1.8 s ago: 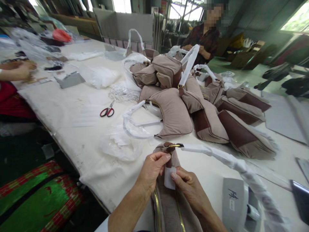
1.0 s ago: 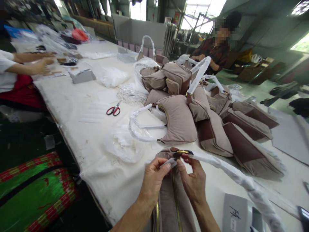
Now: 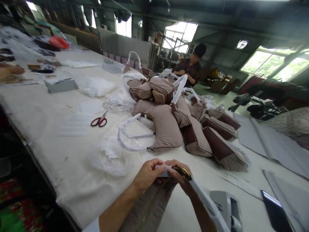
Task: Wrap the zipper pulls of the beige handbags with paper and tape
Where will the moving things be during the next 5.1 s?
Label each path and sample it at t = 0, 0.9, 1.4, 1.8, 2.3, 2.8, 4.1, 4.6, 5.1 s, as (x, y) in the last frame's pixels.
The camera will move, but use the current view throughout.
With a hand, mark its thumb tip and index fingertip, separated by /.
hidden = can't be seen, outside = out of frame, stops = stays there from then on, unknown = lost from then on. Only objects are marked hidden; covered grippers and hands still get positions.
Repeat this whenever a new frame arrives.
beige handbag with gold zippers: (152, 206) (162, 195) (158, 196) (157, 191) (153, 196) (151, 196) (147, 193) (135, 190) (133, 196)
small white paper wrap: (163, 171) (164, 166) (161, 167) (160, 168) (157, 170) (154, 168) (162, 176) (158, 181) (156, 174)
left hand: (167, 166)/(167, 169) (166, 166)/(165, 169) (165, 167)/(163, 167) (160, 168)/(160, 170) (162, 169)/(161, 172) (160, 167)/(159, 167) (165, 175)/(165, 179) (166, 178)/(164, 185) (159, 177)/(157, 182)
right hand: (171, 169)/(170, 171) (170, 166)/(167, 167) (167, 166)/(165, 167) (193, 160)/(191, 150) (162, 170)/(165, 170) (161, 167)/(161, 168) (172, 184)/(169, 182) (155, 178)/(149, 177) (130, 142)/(130, 143)

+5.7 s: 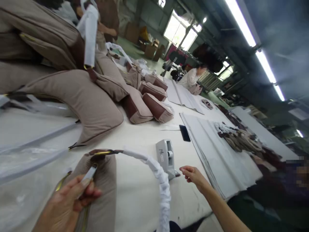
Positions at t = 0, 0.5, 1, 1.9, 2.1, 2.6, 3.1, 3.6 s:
beige handbag with gold zippers: (94, 197) (101, 195) (107, 193) outside (62, 230) (61, 229) (61, 220) outside
small white paper wrap: (89, 175) (81, 176) (73, 176) (111, 169) (112, 170) (114, 170) (110, 178) (108, 172)
piece of clear tape: hidden (182, 175) (177, 179) (97, 181) (95, 181) (98, 178) (96, 184) (90, 181)
right hand: (180, 169)/(179, 171) (183, 174)/(185, 177) (179, 185)/(182, 189) (103, 178)/(106, 185) (101, 177)/(105, 184) (101, 174)/(109, 181) (93, 182)/(109, 177) (95, 177)/(101, 184)

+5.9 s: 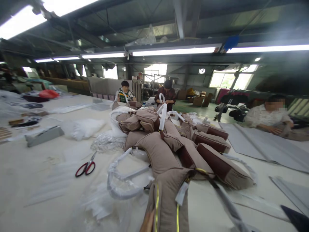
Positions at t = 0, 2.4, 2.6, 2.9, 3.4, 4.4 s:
beige handbag with gold zippers: (194, 158) (194, 158) (194, 158) (198, 152) (196, 155) outside

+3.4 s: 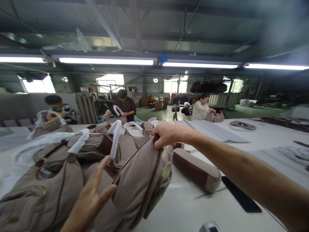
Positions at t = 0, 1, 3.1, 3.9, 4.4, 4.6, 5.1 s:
beige handbag with gold zippers: (140, 184) outside outside outside outside outside outside
left hand: (110, 179)/(105, 157) outside unknown
right hand: (159, 146)/(160, 145) outside outside unknown

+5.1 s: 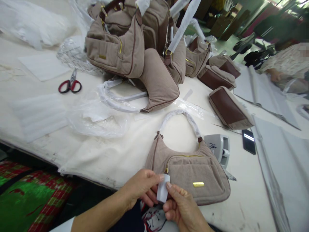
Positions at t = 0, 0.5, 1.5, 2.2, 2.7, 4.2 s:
small white paper wrap: (163, 188) (165, 169) (161, 165) (159, 162) (158, 164) (156, 165)
left hand: (164, 172)/(162, 185) (166, 166)/(163, 174) (163, 163)/(162, 168) (160, 161)/(160, 163) (159, 163)/(159, 167) (161, 164)/(160, 166)
right hand: (166, 182)/(163, 192) (167, 170)/(162, 168) (166, 163)/(161, 163) (163, 165)/(165, 164) (164, 165)/(161, 166) (163, 168)/(163, 171)

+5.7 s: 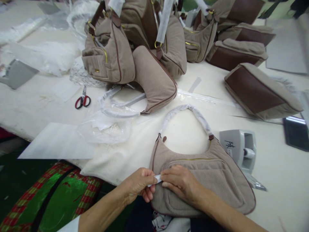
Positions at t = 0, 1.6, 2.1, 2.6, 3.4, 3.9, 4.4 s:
small white paper wrap: (156, 179) hidden hidden hidden (152, 186) (152, 188) (157, 182)
piece of clear tape: hidden hidden (271, 190) (268, 188) (156, 182) (155, 184) (159, 180)
right hand: (162, 183)/(160, 182) (280, 181)/(272, 181) (282, 194)/(282, 200) (264, 195)/(260, 195) (162, 181)/(163, 186) (159, 183)/(160, 190) unknown

